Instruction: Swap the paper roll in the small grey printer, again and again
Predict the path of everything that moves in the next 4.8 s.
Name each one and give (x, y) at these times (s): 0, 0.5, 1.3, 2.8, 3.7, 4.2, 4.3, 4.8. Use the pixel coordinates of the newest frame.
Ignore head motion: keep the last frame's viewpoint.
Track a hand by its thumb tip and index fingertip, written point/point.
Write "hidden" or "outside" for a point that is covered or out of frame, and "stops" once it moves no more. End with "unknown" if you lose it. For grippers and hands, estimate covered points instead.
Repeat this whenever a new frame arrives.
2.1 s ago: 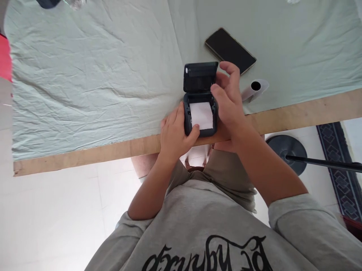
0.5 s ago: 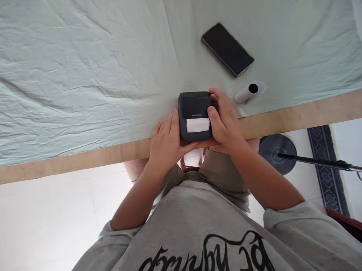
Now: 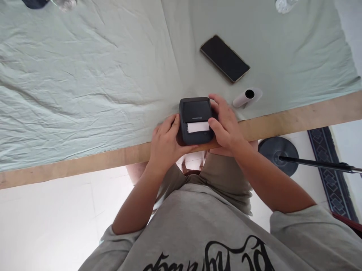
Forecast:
white paper roll with narrow core: (198, 127) (198, 127) (198, 111) (223, 102) stops
white paper roll with wide black core: (245, 98) (245, 98) hidden (246, 98) (199, 106) (195, 115) (195, 118) (197, 126)
left hand: (197, 144)/(181, 114) (193, 134)/(179, 114) (188, 134)/(179, 113) (189, 133)/(178, 115) (189, 134)/(179, 115) (186, 121)/(176, 102) (184, 107)/(176, 91) (176, 65)/(189, 75)
right hand: (206, 119)/(204, 97) (209, 102)/(206, 93) (203, 118)/(199, 105) (236, 108)/(245, 85) (203, 112)/(196, 106) (201, 118)/(200, 123) (201, 122)/(199, 127) (205, 129)/(200, 133)

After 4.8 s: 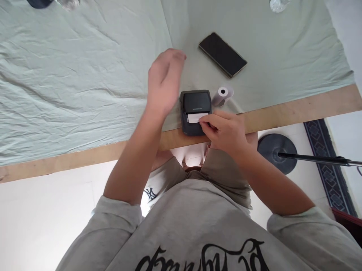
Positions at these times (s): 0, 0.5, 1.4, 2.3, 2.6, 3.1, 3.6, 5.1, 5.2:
small grey printer: (196, 112) (195, 123) (194, 124) (195, 113) stops
white paper roll with wide black core: (197, 117) (199, 119) (199, 119) (198, 119) (198, 119) (198, 119) (198, 119) (261, 83) (258, 83)
left hand: (177, 57)/(189, 66) (228, 83)/(214, 93) (217, 76)/(209, 91) (203, 135)/(180, 104) (200, 139)/(180, 104) (200, 137)/(181, 106) (190, 124)/(182, 109) (184, 122)/(182, 110) (184, 122)/(182, 109)
right hand: (205, 120)/(200, 124) (204, 123)/(199, 125) (207, 122)/(200, 123) (211, 105)/(219, 120) (210, 102)/(220, 120) (207, 104)/(218, 120) (205, 113)/(212, 112) (259, 84)/(258, 82) (244, 86)/(253, 85)

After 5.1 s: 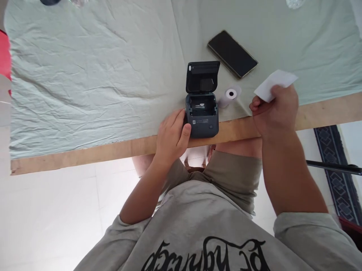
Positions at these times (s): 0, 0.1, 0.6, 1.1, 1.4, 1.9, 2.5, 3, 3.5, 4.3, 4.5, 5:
white paper roll with wide black core: (273, 86) (269, 86) (256, 94) (263, 91) stops
right hand: (270, 88)/(269, 85) (253, 88)/(263, 88) (244, 100)/(259, 77) (220, 104)/(223, 81) (220, 105)/(226, 88) (220, 107)/(227, 95) (219, 107)/(227, 94) (226, 107)/(229, 94) (223, 107)/(226, 105) (229, 97)/(232, 97) (227, 99)/(231, 96) (229, 103)/(232, 97)

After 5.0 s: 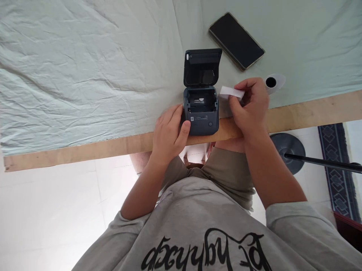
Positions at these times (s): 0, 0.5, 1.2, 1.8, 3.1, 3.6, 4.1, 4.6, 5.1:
white paper roll with narrow core: (231, 93) (223, 121) (211, 160) (205, 164) (220, 91) (199, 94) (201, 108) (201, 111) (205, 118)
left hand: (190, 121)/(186, 106) (190, 128)/(184, 108) (217, 161)/(215, 149) (208, 167)/(209, 154) (190, 106)/(184, 88) (199, 109)/(186, 84) (195, 106)/(187, 85) (197, 114)/(188, 84) (199, 111)/(189, 83)

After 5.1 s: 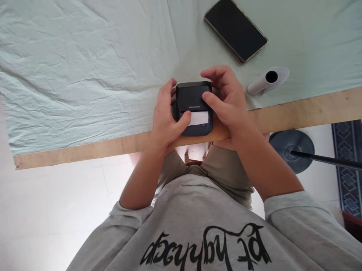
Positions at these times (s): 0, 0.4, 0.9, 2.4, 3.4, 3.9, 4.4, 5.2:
white paper roll with narrow core: (199, 118) (196, 117) (196, 117) (196, 117) (194, 103) (241, 88) (222, 85) (222, 85)
left hand: (190, 112)/(179, 81) (186, 99)/(182, 85) (190, 110)/(182, 89) (191, 125)/(177, 102) (172, 129)/(179, 102) (176, 127)/(179, 102) (177, 128)/(179, 103) (179, 125)/(179, 102)
right hand: (202, 94)/(202, 78) (197, 102)/(197, 102) (210, 89)/(198, 90) (203, 109)/(207, 88) (203, 104)/(194, 94) (218, 93)/(231, 93) (238, 93)/(249, 66) (256, 91)/(280, 65)

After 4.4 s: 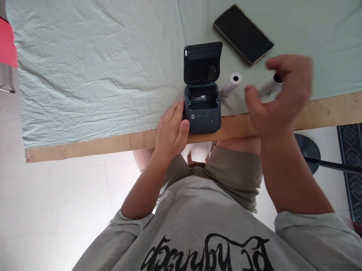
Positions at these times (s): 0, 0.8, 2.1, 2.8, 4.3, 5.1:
white paper roll with wide black core: (271, 84) (276, 81) (203, 92) (202, 108) (204, 117) (204, 117)
left hand: (187, 123)/(187, 101) (188, 120)/(187, 100) (195, 120)/(188, 101) (201, 114)/(188, 97) (207, 121)/(196, 101) (204, 120)/(194, 102)
right hand: (246, 91)/(257, 65) (262, 92)/(287, 66) (205, 94)/(201, 98) (206, 118)/(206, 120) (210, 97)/(228, 114) (217, 104)/(233, 120)

